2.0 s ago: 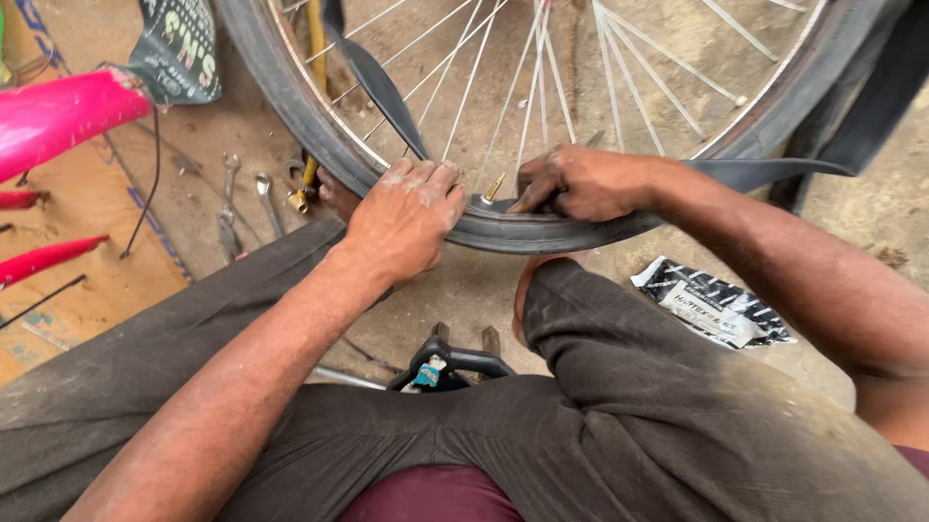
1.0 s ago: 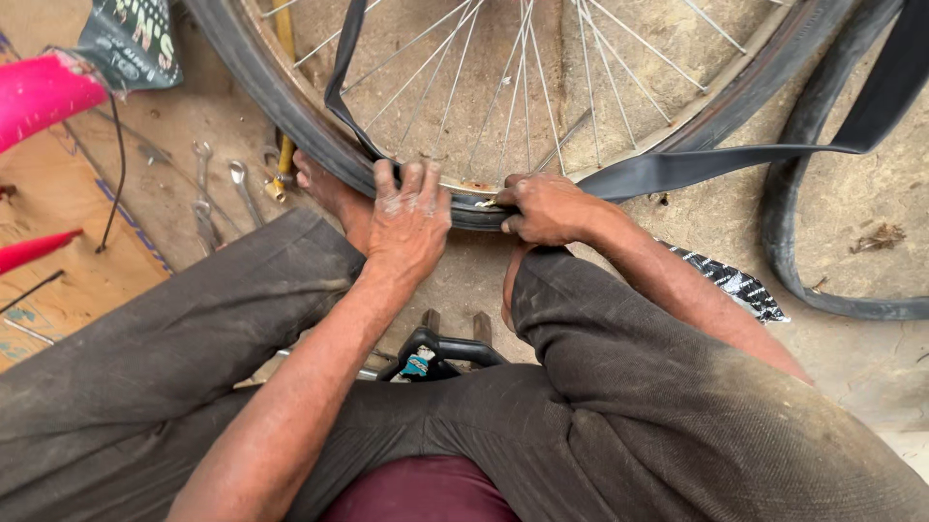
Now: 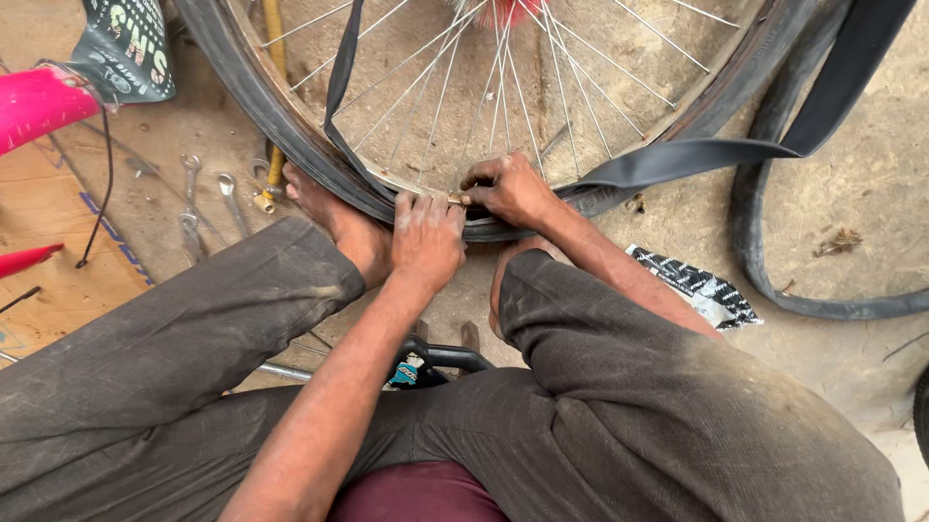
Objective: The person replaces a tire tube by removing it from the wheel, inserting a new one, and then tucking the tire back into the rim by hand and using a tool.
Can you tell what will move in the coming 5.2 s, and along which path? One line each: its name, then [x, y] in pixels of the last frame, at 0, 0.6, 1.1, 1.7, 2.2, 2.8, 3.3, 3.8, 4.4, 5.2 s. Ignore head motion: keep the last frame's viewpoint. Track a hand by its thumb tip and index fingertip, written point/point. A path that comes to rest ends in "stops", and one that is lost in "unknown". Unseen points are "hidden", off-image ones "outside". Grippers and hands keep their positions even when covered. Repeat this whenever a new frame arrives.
spoked bicycle wheel with tire: [496, 58] [481, 58] [487, 47] [487, 58] [485, 61] [477, 68] [482, 55] [488, 60] [475, 64] [498, 34]
flat black new inner tube: [668, 160] [664, 154] [651, 158] [635, 175] [633, 182] [628, 181] [635, 189] [632, 189] [636, 111] [617, 164]
left hand: [455, 231]/[456, 214] [460, 241]/[455, 221] [456, 241]/[462, 233] [458, 237]/[453, 219] [460, 245]/[459, 231] [457, 243]/[462, 230] [462, 250]/[460, 238] [460, 246]/[459, 237] [456, 192]/[455, 177] [433, 200]/[443, 178]
right hand: [465, 195]/[464, 182] [466, 202]/[461, 190] [458, 207]/[474, 186] [482, 241]/[481, 216] [493, 249]/[482, 225] [493, 256]/[486, 230] [504, 261]/[482, 229] [504, 261]/[481, 233] [498, 196]/[483, 181] [482, 222]/[452, 184]

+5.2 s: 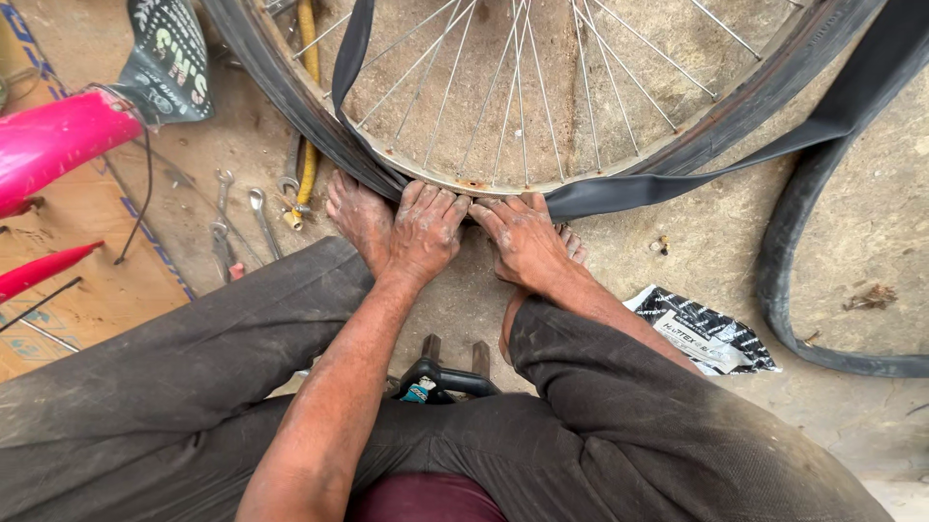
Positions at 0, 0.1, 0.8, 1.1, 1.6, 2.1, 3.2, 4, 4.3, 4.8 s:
spoked bicycle wheel with tire: [523, 58] [519, 53] [522, 56] [533, 59] [527, 48] [526, 51] [520, 57] [518, 54] [501, 47] [516, 45]
flat black new inner tube: [639, 190] [638, 186] [634, 192] [640, 193] [655, 163] [647, 176] [632, 202] [638, 187] [626, 190] [638, 188]
right hand: [500, 241]/[472, 204] [500, 245]/[473, 206] [501, 242]/[481, 205] [509, 235]/[491, 192] [490, 185]/[471, 179] [448, 157]/[464, 160] [495, 213]/[488, 203] [500, 230]/[495, 188] [493, 219]/[491, 192] [499, 217]/[490, 189]

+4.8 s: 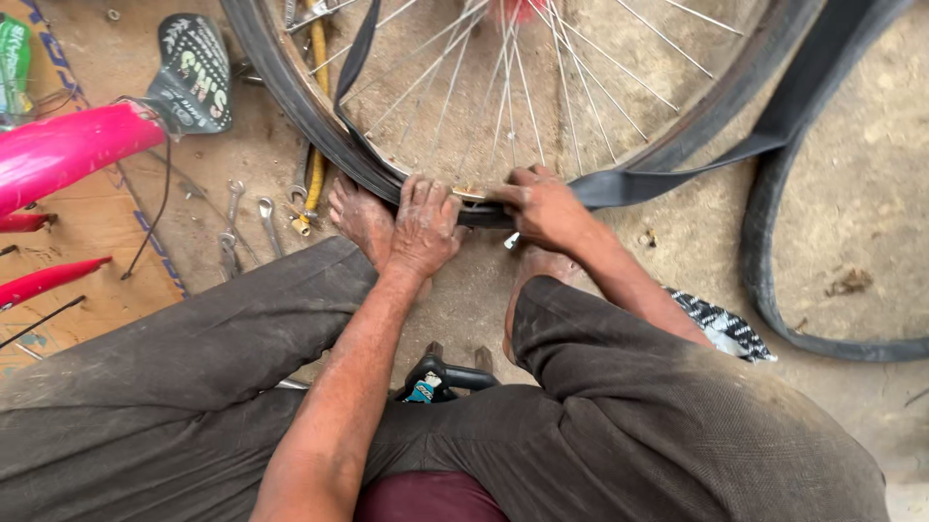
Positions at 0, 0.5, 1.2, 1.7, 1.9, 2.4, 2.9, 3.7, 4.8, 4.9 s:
spoked bicycle wheel with tire: [515, 58] [524, 58] [535, 31] [544, 35] [520, 35] [525, 32] [530, 31] [485, 55] [503, 30] [496, 21]
flat black new inner tube: [631, 187] [643, 194] [622, 202] [622, 215] [606, 202] [602, 208] [687, 197] [629, 204] [662, 164] [649, 154]
small metal valve nut: hidden hidden hidden hidden hidden hidden hidden [678, 284] [499, 150] [484, 138]
left hand: [461, 231]/[456, 196] [453, 225]/[453, 211] [281, 162]/[311, 169] [301, 132]/[351, 117] [287, 137]/[349, 122] [274, 142]/[341, 125] [292, 134]/[331, 125] [452, 153]/[448, 149] [452, 138]/[454, 116] [452, 139]/[457, 112]
right hand: [501, 216]/[492, 191] [518, 235]/[512, 215] [453, 182]/[439, 171] [432, 170]/[425, 154] [424, 159]/[415, 135] [427, 160]/[415, 140] [458, 151]/[444, 120] [666, 270]/[669, 264] [505, 153]/[502, 140] [483, 141]/[479, 130]

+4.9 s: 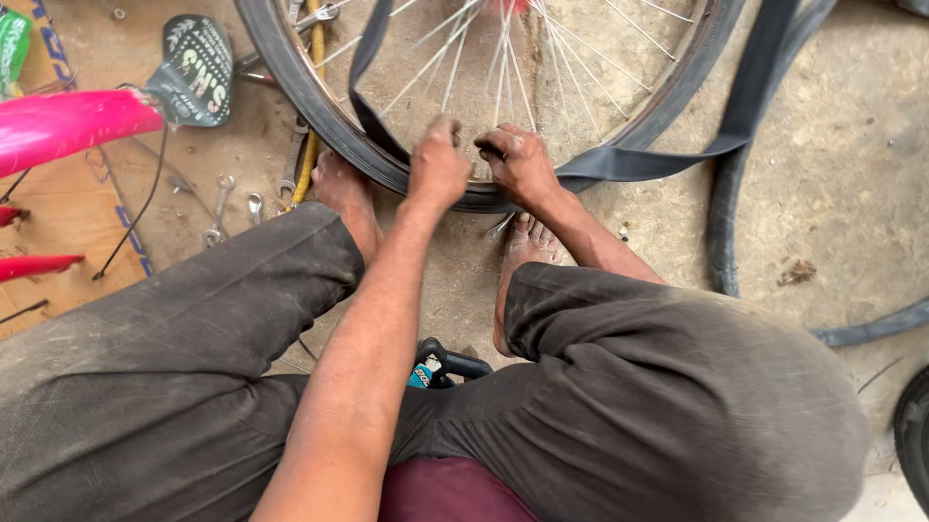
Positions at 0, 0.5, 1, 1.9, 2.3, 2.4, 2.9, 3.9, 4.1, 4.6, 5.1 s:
spoked bicycle wheel with tire: [493, 51] [504, 56] [510, 58] [500, 67] [495, 69] [494, 76] [498, 28] [548, 99] [560, 59] outside [528, 17]
flat black new inner tube: [624, 164] [631, 166] [636, 169] [630, 173] [628, 177] [629, 183] [627, 188] [595, 169] [627, 179] [629, 176] [635, 170]
left hand: [451, 153]/[455, 129] [461, 156]/[464, 135] [459, 157]/[464, 140] [469, 175]/[466, 152] [482, 172]/[465, 163] [470, 183]/[467, 169] [481, 179]/[474, 161] [466, 165]/[465, 147] [500, 176]/[482, 152] [488, 210]/[480, 164] [458, 154]/[464, 138]
right hand: [482, 152]/[478, 142] [486, 162]/[477, 156] [485, 167]/[477, 160] [495, 168]/[480, 119] [501, 167]/[491, 121] [502, 167]/[496, 122] [502, 165]/[501, 128] [491, 153]/[484, 133] [496, 161]/[488, 137] [495, 177]/[484, 139] [489, 166]/[485, 121]

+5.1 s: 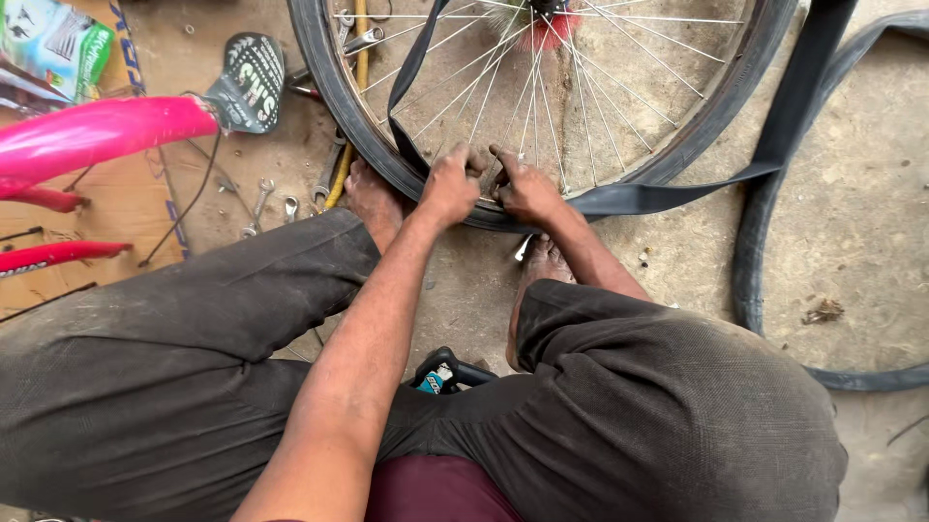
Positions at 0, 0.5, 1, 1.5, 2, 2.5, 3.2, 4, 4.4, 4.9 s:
spoked bicycle wheel with tire: [541, 51] [536, 46] [532, 49] [530, 27] outside outside outside outside [542, 16] [551, 0]
flat black new inner tube: [646, 199] [647, 192] [643, 194] [666, 185] outside outside outside outside outside outside
left hand: [470, 179]/[477, 164] [468, 170]/[472, 164] [467, 173]/[474, 166] [467, 180]/[472, 168] [469, 184]/[448, 137] [454, 197]/[452, 179] [443, 209]/[467, 172] [454, 209]/[471, 167] [407, 193]/[440, 159] [423, 192]/[449, 167]
right hand: [501, 191]/[498, 148] [487, 190]/[492, 144] [500, 183]/[492, 154] [601, 194]/[600, 179] [753, 113]/[824, 80] outside [518, 245]/[505, 191] [494, 229]/[489, 178] [520, 190]/[510, 166] [525, 194]/[526, 172]

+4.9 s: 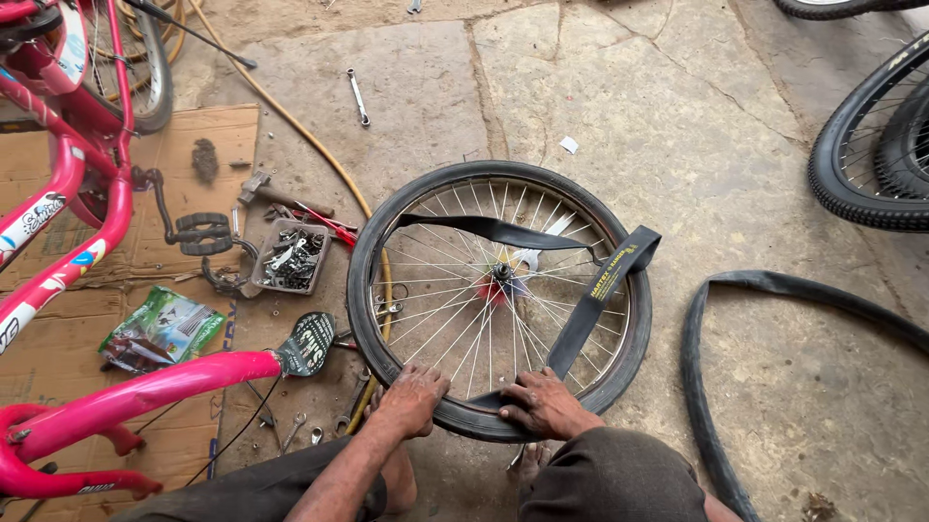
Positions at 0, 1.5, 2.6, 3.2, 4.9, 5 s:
flat black new inner tube: [613, 268] [654, 281] [601, 312] [594, 315] [623, 235] [607, 230]
left hand: [427, 411]/[446, 391] [397, 382]/[403, 369] [439, 435]/[463, 391] [428, 425]/[441, 414] [442, 439]/[454, 383] [445, 444]/[453, 382]
right hand: [503, 406]/[505, 393] [521, 461]/[499, 416] [497, 408]/[481, 402] [486, 442]/[469, 426] [581, 282]/[576, 268] [511, 348]/[507, 336]

